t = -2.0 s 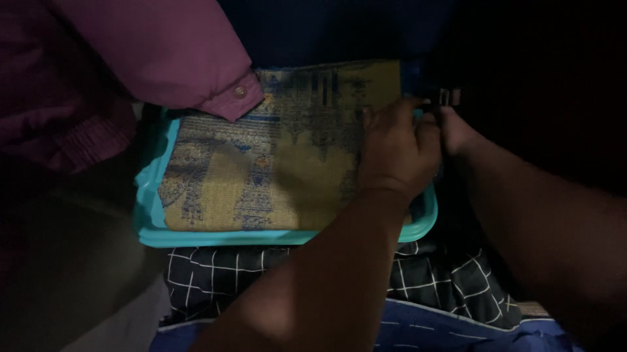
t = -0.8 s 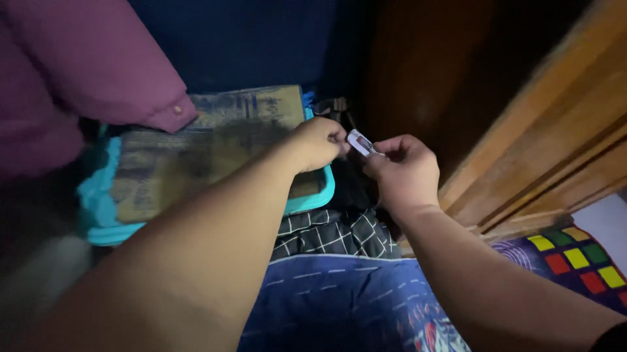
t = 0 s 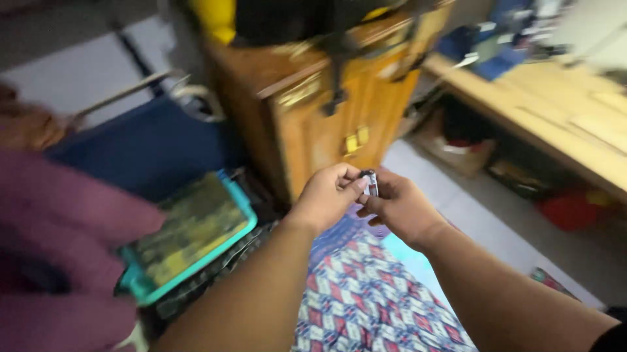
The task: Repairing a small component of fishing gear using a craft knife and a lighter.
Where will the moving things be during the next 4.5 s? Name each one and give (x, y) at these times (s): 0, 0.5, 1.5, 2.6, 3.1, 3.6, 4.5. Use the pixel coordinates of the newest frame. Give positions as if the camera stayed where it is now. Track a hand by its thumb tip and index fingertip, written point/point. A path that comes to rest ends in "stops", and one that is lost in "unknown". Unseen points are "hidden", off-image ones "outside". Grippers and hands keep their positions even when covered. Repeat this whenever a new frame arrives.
small white lighter: (369, 184) outside outside outside outside outside outside
left hand: (365, 183)/(366, 184) outside outside outside outside outside outside
right hand: (361, 201)/(352, 188) outside outside outside outside outside outside

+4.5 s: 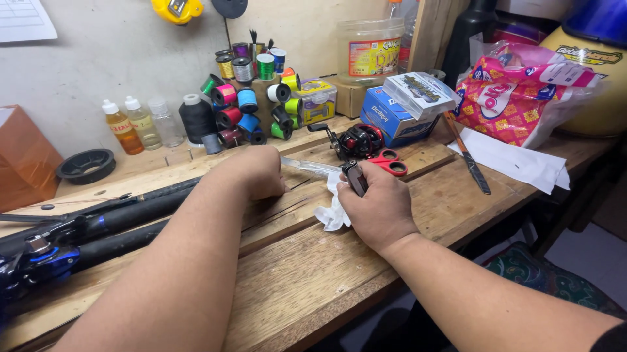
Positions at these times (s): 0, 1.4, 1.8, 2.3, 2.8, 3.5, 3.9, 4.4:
small white lighter: (356, 179) (367, 175) (365, 174) (362, 180) (379, 173) (371, 176) (376, 172) (343, 200)
short thin black rod tip piece: hidden (313, 153) (317, 165) (333, 186) (335, 181) hidden hidden hidden
left hand: (284, 192)/(270, 184) (321, 156)/(319, 157) (308, 159)/(300, 136) (326, 194)/(323, 189) (312, 177)/(316, 166) (339, 194)/(330, 190) (328, 186)/(322, 187) (314, 160)/(312, 165)
right hand: (341, 182)/(347, 177) (341, 179)/(342, 179) (341, 179)/(340, 179) (338, 189)/(337, 188) (354, 173)/(355, 179) (347, 178)/(347, 188) (352, 173)/(345, 175) (338, 204)/(334, 190)

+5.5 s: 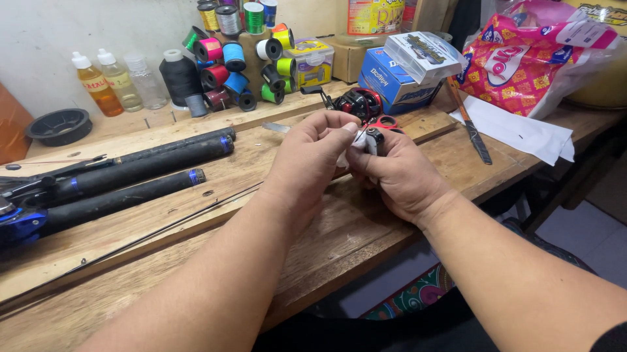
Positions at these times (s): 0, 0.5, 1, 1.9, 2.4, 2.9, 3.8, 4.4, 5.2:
small white lighter: (374, 144) (386, 154) (381, 153) (379, 158) (369, 159) (359, 139) (362, 165) (362, 165) hidden
crumpled white tissue: (355, 147) (352, 146) (345, 140) (343, 145) (316, 135) (317, 133) (379, 68) outside hidden
short thin black rod tip piece: (361, 135) (343, 179) hidden hidden hidden hidden hidden hidden hidden
left hand: (353, 125)/(357, 125) (365, 153)/(360, 147) (353, 154)/(343, 157) (338, 146)/(333, 144) (320, 135)/(312, 131) (318, 138)/(312, 137) (361, 98)/(357, 96) outside unknown
right hand: (349, 153)/(347, 149) (362, 147)/(354, 144) (364, 130)/(360, 138) (371, 123)/(356, 141) (368, 129)/(346, 145) (356, 140)/(345, 144) (393, 93)/(392, 93) outside unknown

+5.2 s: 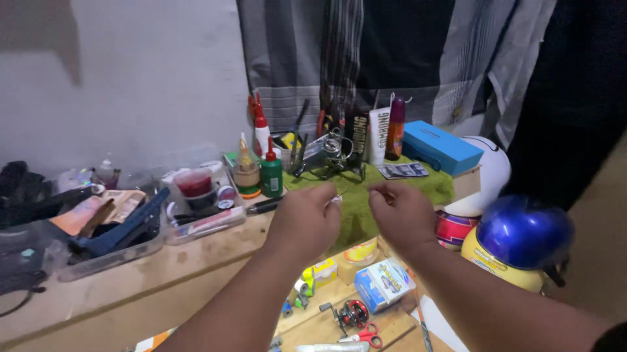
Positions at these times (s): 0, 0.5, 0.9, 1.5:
crumpled white tissue: (336, 199) (275, 161) (283, 158) (310, 114)
left hand: (336, 202)/(332, 198) (276, 165)/(273, 160) (283, 161)/(281, 156) (309, 115)/(310, 110)
right hand: (374, 193)/(373, 190) (331, 155)/(332, 153) (315, 141)/(313, 136) (342, 98)/(341, 95)

